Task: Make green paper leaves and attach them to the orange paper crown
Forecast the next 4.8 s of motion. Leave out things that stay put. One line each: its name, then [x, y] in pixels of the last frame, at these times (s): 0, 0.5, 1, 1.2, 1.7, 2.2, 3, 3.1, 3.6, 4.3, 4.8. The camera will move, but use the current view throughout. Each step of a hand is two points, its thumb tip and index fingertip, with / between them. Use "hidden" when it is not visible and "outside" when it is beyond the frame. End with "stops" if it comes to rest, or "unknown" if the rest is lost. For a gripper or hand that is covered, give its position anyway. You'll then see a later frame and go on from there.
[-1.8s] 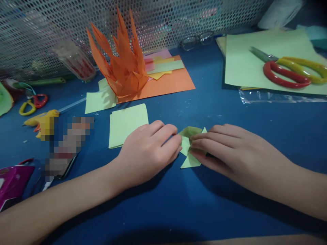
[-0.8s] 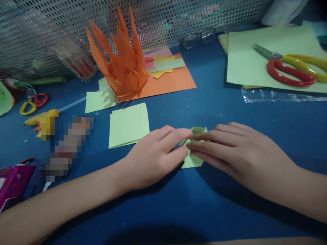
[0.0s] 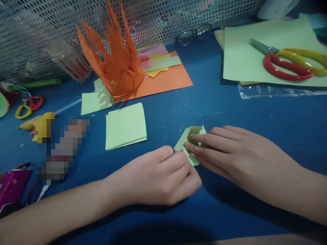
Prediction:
folded green paper leaf: [189, 142] [189, 143] [185, 144] [184, 145] [184, 143] [188, 142] [188, 147] [187, 148] [189, 148] [187, 149] [187, 150]
left hand: [190, 173]/[185, 169] [184, 170]/[189, 160] [181, 170]/[189, 161] [181, 172]/[188, 164] [184, 175]/[189, 164] [182, 166]/[192, 152] [183, 174]/[183, 160] [183, 177]/[183, 162] [176, 170]/[180, 165] [180, 183]/[182, 172] [183, 197]/[187, 178]
right hand: [199, 151]/[189, 149] [200, 154]/[189, 150] [199, 158]/[184, 149] [198, 158]/[182, 151] [198, 153]/[184, 147] [198, 151]/[189, 148] [192, 145]/[184, 144] [193, 144]/[185, 145] [201, 136]/[185, 138] [203, 137]/[190, 142] [200, 143]/[189, 142]

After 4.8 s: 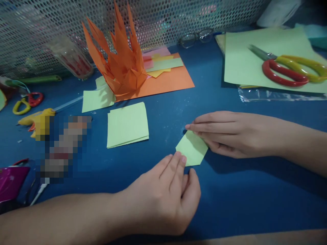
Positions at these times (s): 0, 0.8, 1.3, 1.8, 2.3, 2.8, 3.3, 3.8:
folded green paper leaf: [193, 147] [193, 146] [191, 147] [194, 152] [188, 152] stops
left hand: [191, 191]/[194, 174] [186, 168]/[186, 151] [187, 169]/[175, 157] [185, 165]/[186, 130] [173, 151]/[175, 156] [186, 168]/[178, 160] [184, 169]/[176, 168] [183, 163]/[178, 163]
right hand: [206, 141]/[194, 140] [212, 140]/[188, 132] [197, 134]/[186, 123] [194, 162]/[184, 144] [210, 162]/[194, 163] [205, 164]/[199, 166] [206, 165]/[210, 171] [206, 162]/[205, 172]

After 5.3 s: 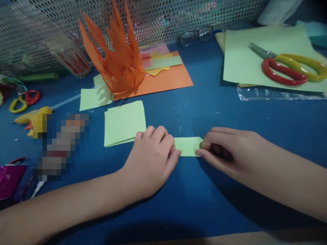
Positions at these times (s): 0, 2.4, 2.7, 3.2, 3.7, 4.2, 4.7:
left hand: [177, 147]/[170, 154] [181, 160]/[182, 155] [178, 162]/[178, 160] [179, 153]/[172, 157] [181, 146]/[184, 140] [175, 141]/[180, 144] [181, 147]/[177, 148]

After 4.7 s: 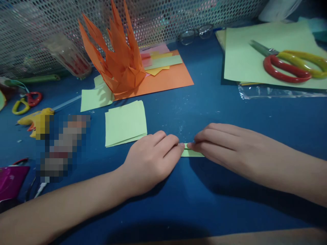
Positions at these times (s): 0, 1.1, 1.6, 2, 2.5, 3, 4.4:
left hand: [181, 148]/[177, 148] [181, 154]/[184, 148] [185, 158]/[187, 152] [185, 159]/[188, 153] [181, 166]/[186, 152] [179, 162]/[184, 150] [183, 150]/[184, 138]

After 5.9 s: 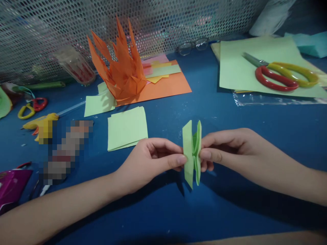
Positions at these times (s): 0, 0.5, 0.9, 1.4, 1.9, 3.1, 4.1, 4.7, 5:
folded green paper leaf: [193, 154] [195, 167] [194, 167] [188, 163] [185, 162] [184, 169] [186, 169] stops
left hand: [201, 168]/[184, 160] [201, 177]/[192, 165] [200, 172]/[188, 162] [182, 161]/[187, 136] [184, 156]/[185, 134] [180, 159]/[179, 159] [183, 157]/[177, 159] [182, 153]/[181, 159] [183, 153]/[180, 162]
right hand: [192, 160]/[195, 166] [194, 174]/[198, 169] [194, 165]/[190, 145] [194, 158]/[180, 144] [186, 159]/[176, 133] [189, 154]/[187, 156] [191, 153]/[185, 156] [195, 153]/[184, 153] [189, 153]/[186, 145]

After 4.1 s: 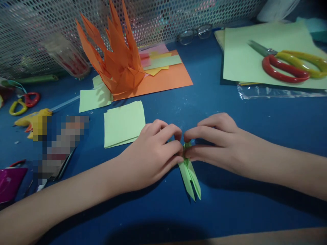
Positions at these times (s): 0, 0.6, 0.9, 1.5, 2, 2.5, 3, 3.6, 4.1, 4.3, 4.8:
folded green paper leaf: [188, 169] [191, 171] [190, 170] [187, 178] [182, 185] [181, 153] [184, 154] [181, 156] [181, 157] [183, 160] [189, 166]
left hand: [184, 156]/[178, 158] [183, 151]/[182, 158] [185, 152]/[181, 161] [181, 154]/[180, 164] [183, 158]/[182, 169] [184, 171]/[183, 173] unknown
right hand: [194, 152]/[187, 154] [199, 151]/[185, 151] [191, 151]/[188, 142] [193, 158]/[185, 147] [194, 158]/[193, 158] [197, 158]/[189, 159] [200, 167]/[190, 167] [199, 168]/[194, 169] [198, 167]/[193, 165] [197, 167]/[194, 162] [195, 171]/[188, 167]

